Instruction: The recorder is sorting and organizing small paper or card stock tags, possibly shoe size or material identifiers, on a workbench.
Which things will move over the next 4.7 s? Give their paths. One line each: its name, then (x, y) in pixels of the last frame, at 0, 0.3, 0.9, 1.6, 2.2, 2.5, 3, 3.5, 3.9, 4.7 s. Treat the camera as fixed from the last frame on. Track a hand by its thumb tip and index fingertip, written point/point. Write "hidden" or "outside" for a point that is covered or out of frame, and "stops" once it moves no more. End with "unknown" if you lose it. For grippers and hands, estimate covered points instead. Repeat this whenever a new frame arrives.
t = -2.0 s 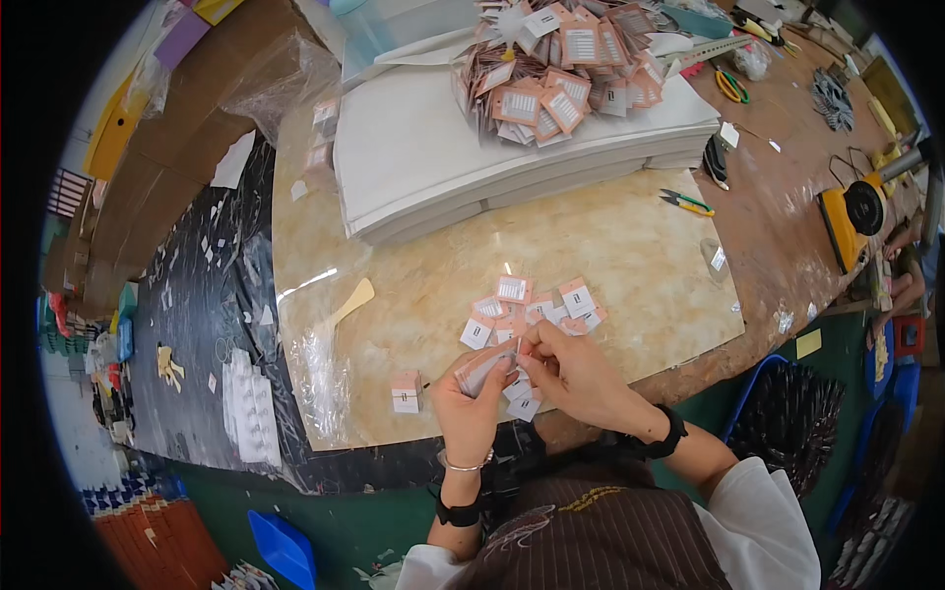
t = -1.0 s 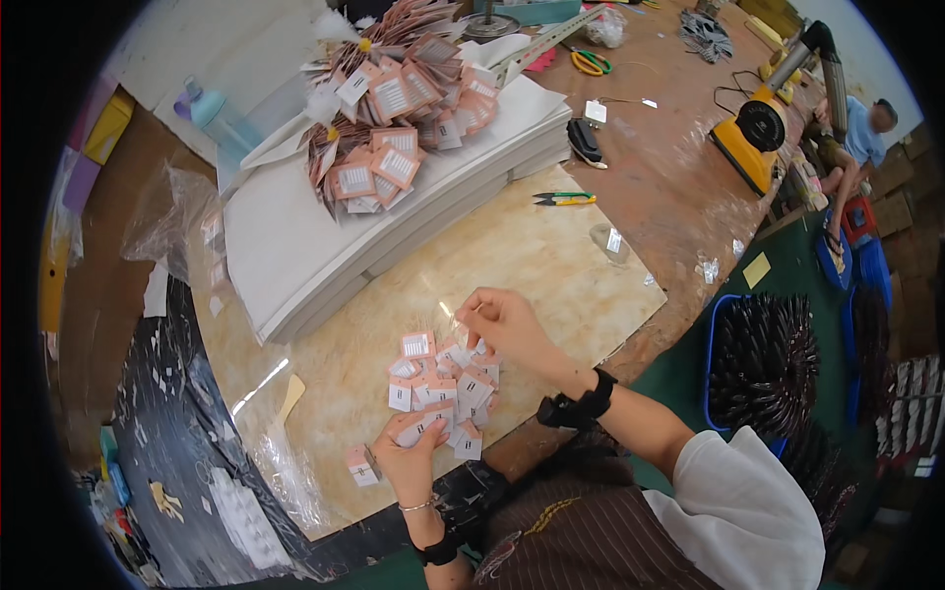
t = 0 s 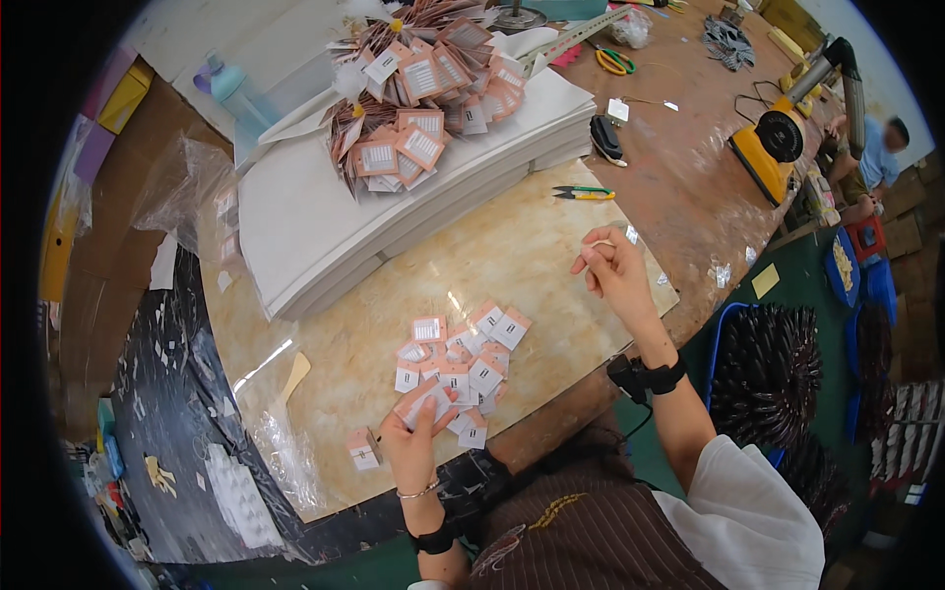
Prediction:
small stack of pink and white tags: (424, 404) (427, 404) (433, 405) (436, 402) (432, 406) (430, 420) (441, 428) (439, 428) (426, 399) (395, 425)
thin white threading needle: (600, 243) (619, 235) (633, 229) (608, 239) (507, 352) (457, 398) (464, 396) (478, 335) (497, 284) (427, 415)
right hand: (586, 250)/(582, 248) (620, 238)/(612, 236) (638, 225)/(629, 226) (605, 237)/(598, 236) (508, 358)/(501, 349) (463, 401)/(454, 376) (472, 398)/(458, 383) (477, 341)/(475, 347) (501, 283)/(494, 281) (435, 415)/(449, 412)

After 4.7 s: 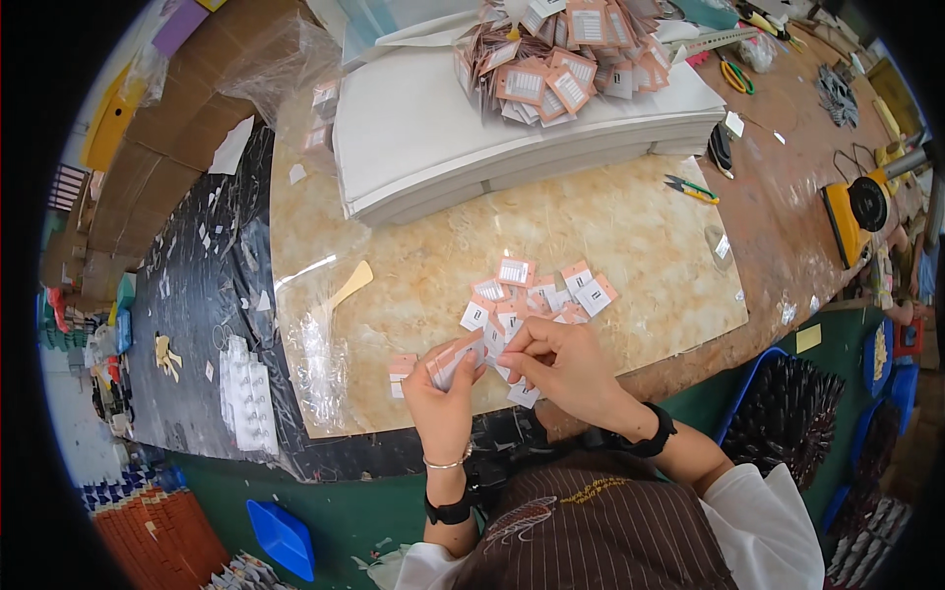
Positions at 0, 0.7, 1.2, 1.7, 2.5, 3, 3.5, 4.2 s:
small stack of pink and white tags: (455, 360) (473, 377) (455, 353) (437, 359) (491, 361) (495, 364) (490, 366) (457, 337)
thin white threading needle: (498, 358) (503, 360) (627, 276) (645, 273) (527, 341) (525, 342) (534, 351) (675, 275)
left hand: (473, 352)/(470, 338) (491, 369)/(486, 359) (484, 342)/(473, 344) (442, 346)/(446, 332) (516, 350)/(507, 344) (514, 359)/(506, 354) (517, 366)/(504, 358) (486, 327)/(473, 337)
right hand: (507, 360)/(521, 361) (506, 365)/(505, 356) (630, 276)/(634, 275) (638, 278)/(641, 275) (534, 354)/(541, 348) (528, 342)/(525, 347) (535, 357)/(533, 360) (676, 280)/(677, 277)

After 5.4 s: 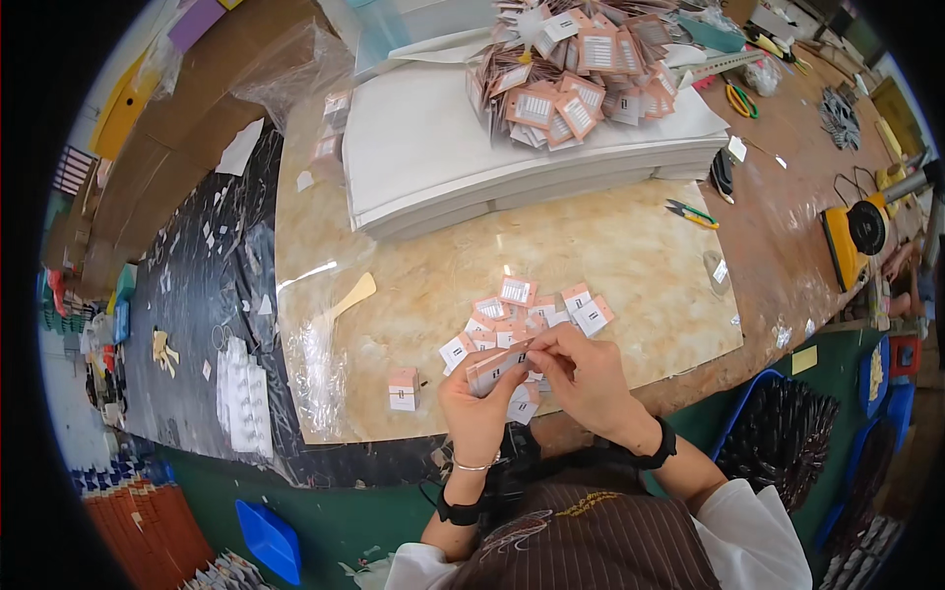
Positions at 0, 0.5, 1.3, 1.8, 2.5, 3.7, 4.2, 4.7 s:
small stack of pink and white tags: (495, 367) (506, 376) (461, 362) (413, 369) (471, 376) (466, 375) (486, 384) (478, 369)
thin white threading needle: (527, 351) (529, 350) (597, 369) (609, 364) hidden (524, 368) (513, 359) (603, 258)
left hand: (520, 367)/(512, 350) (508, 375)/(514, 355) (488, 356)/(468, 356) (430, 352)/(429, 358) (464, 353)/(483, 354) (487, 368)/(474, 360) (503, 379)/(497, 373) (489, 370)/(483, 352)
right hand: (538, 353)/(539, 347) (537, 347)/(524, 348) (603, 377)/(603, 371) (610, 373)/(610, 366) (495, 428)/(469, 414) (527, 372)/(535, 369) (520, 358)/(514, 363) (607, 258)/(605, 255)

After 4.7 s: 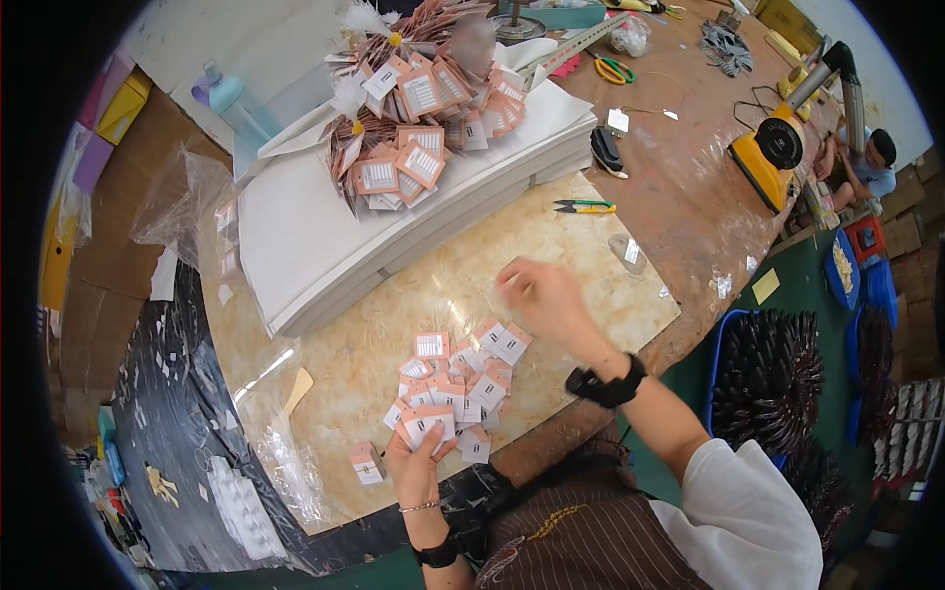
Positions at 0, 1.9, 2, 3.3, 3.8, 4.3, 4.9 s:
small stack of pink and white tags: (425, 426) (426, 433) (426, 433) (422, 421) (395, 418) (402, 427) (420, 438)
thin white threading needle: (503, 286) (446, 399) (447, 399) (518, 298) (646, 307) (473, 425) (443, 410)
left hand: (434, 424)/(425, 409) (439, 426)/(426, 415) (439, 426)/(427, 415) (428, 424)/(423, 409) (396, 419)/(396, 408) (417, 420)/(405, 409) (432, 431)/(420, 421)
right hand: (507, 285)/(505, 283) (459, 409)/(461, 402) (460, 409)/(462, 401) (520, 301)/(516, 301) (645, 313)/(646, 306) (500, 416)/(488, 407) (442, 425)/(454, 426)

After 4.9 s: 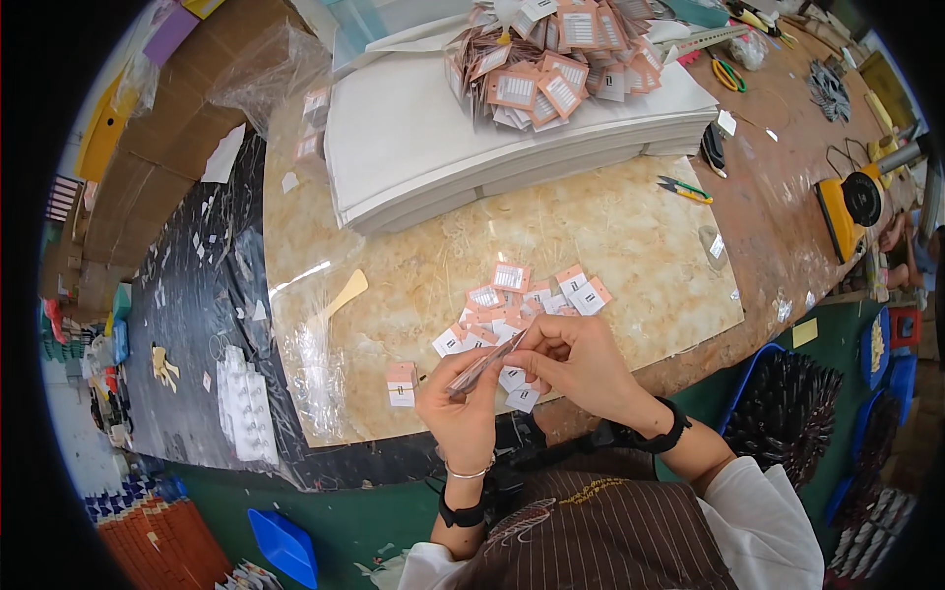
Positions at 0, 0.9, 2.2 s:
small stack of pink and white tags: (481, 367) (475, 354) (512, 359)
thin white threading needle: (517, 342) (559, 249) (606, 329)
left hand: (497, 363)/(488, 349) (491, 354)/(485, 338) (525, 359)/(526, 335)
right hand: (513, 358)/(523, 362) (550, 256)/(549, 262) (608, 341)/(606, 320)

